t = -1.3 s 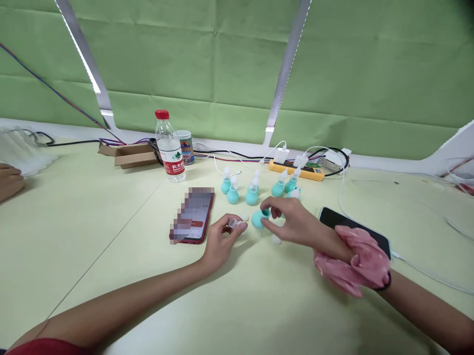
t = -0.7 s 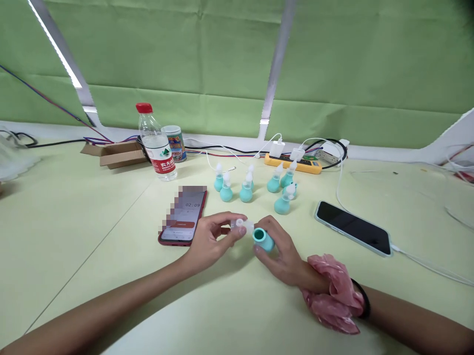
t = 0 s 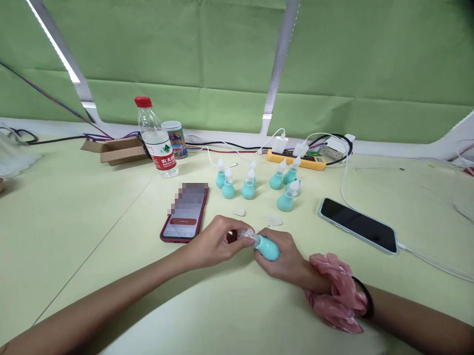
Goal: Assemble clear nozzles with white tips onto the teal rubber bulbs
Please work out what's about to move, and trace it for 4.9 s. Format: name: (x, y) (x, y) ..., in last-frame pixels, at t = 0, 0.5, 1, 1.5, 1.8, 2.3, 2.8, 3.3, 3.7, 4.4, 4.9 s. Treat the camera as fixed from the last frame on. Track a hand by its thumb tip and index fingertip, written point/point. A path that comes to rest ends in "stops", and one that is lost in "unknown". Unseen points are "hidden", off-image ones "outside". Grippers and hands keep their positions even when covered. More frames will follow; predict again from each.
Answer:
teal rubber bulb: (267, 248) (268, 255) (249, 237) (222, 238) (224, 230) (223, 230) (224, 229) (224, 230) (256, 206) (269, 196) (267, 197)
clear plastic nozzle: (249, 237) (250, 246) (236, 214) (227, 219) (232, 220) (230, 219) (230, 219) (231, 219) (263, 193) (272, 187) (272, 187)
white nozzle tip: (239, 212) (239, 212) (239, 213) (239, 214) (237, 204) (233, 209) (233, 210) (234, 210) (269, 183) (275, 179) (274, 180)
left hand: (256, 240)/(259, 250) (257, 252)/(261, 256) (245, 216)/(244, 222) (236, 222)/(234, 225) (238, 223)/(238, 228) (238, 224)/(235, 232) (238, 224)/(236, 229) (238, 224)/(238, 228) (238, 225)/(240, 204) (251, 243)/(260, 241) (244, 230)/(246, 228)
right hand: (260, 250)/(258, 249) (260, 264)/(257, 260) (261, 240)/(252, 219) (239, 216)/(237, 217) (238, 205)/(236, 204) (234, 210)/(239, 208) (231, 211)/(233, 210) (234, 212)/(231, 219) (268, 181)/(269, 184) (278, 198)/(273, 191) (274, 221)/(264, 218)

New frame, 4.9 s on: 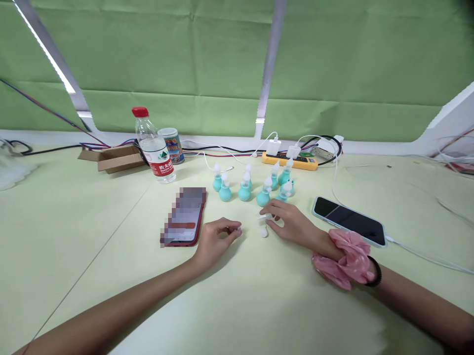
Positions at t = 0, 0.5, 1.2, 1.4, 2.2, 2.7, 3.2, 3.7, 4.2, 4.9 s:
clear plastic nozzle: (265, 219) (251, 232) (249, 231) (250, 231) (250, 232) (251, 233) (250, 236) (247, 237) (243, 239) (246, 232)
left hand: (241, 231)/(243, 229) (242, 231)/(244, 229) (243, 233)/(249, 226) (244, 233)/(249, 226) (242, 229)/(247, 230) (239, 238)/(246, 228) (246, 243)/(250, 234) (248, 238)/(253, 233) (247, 242)/(250, 236) (244, 233)/(247, 231)
right hand: (269, 221)/(260, 219) (251, 239)/(247, 231) (251, 238)/(251, 231) (252, 237)/(251, 232) (251, 239)/(251, 232) (250, 240)/(250, 232) (249, 244)/(251, 235) (251, 242)/(251, 240) (251, 246)/(248, 248) (261, 233)/(260, 223)

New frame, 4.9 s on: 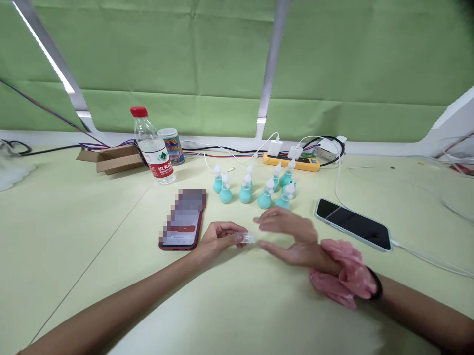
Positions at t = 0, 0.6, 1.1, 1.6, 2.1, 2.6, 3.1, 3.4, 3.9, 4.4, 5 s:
teal rubber bulb: (290, 192) (293, 190) (317, 191) (276, 237) (277, 239) (272, 243) (270, 250) (241, 238) (233, 245) (230, 249) (231, 252)
clear plastic nozzle: (248, 238) (248, 235) (244, 227) (252, 238) (252, 238) (249, 242) (251, 243) (233, 218) (245, 239) (245, 241) (246, 245)
white nozzle tip: (268, 214) (268, 214) (268, 214) (268, 214) (268, 214) (268, 214) (268, 214) (268, 215) (268, 215) (254, 235) (255, 240)
left hand: (246, 239)/(249, 236) (245, 236)/(244, 233) (242, 226)/(248, 217) (253, 243)/(259, 233) (251, 237)/(255, 233) (256, 250)/(263, 240) (259, 258)/(261, 234) (247, 228)/(246, 226) (252, 244)/(251, 239) (250, 249)/(248, 240) (250, 252)/(250, 241)
right hand: (264, 239)/(263, 229) (292, 192)/(294, 188) (316, 201)/(332, 186) (268, 243)/(262, 233) (272, 243)/(263, 237) (267, 248)/(261, 243) (257, 272)/(255, 259) (262, 242)/(251, 226) (271, 217)/(269, 220) (260, 238)/(256, 235) (261, 246)/(252, 240)

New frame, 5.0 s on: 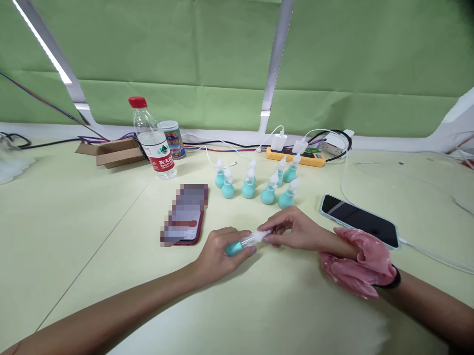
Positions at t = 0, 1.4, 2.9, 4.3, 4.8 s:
teal rubber bulb: (267, 196) (267, 196) (267, 196) (270, 187) (270, 188)
teal rubber bulb: (234, 248) (232, 248) (302, 190) stops
clear plastic nozzle: (249, 241) (247, 241) (314, 178) hidden hidden
white nozzle tip: (259, 236) (257, 236) (318, 171) hidden hidden
left hand: (254, 249)/(254, 238) (253, 251)/(252, 235) (247, 249)/(258, 236) (248, 254)/(259, 246) (250, 259)/(260, 252)
right hand: (265, 243)/(256, 236) (256, 238)/(246, 235) unknown

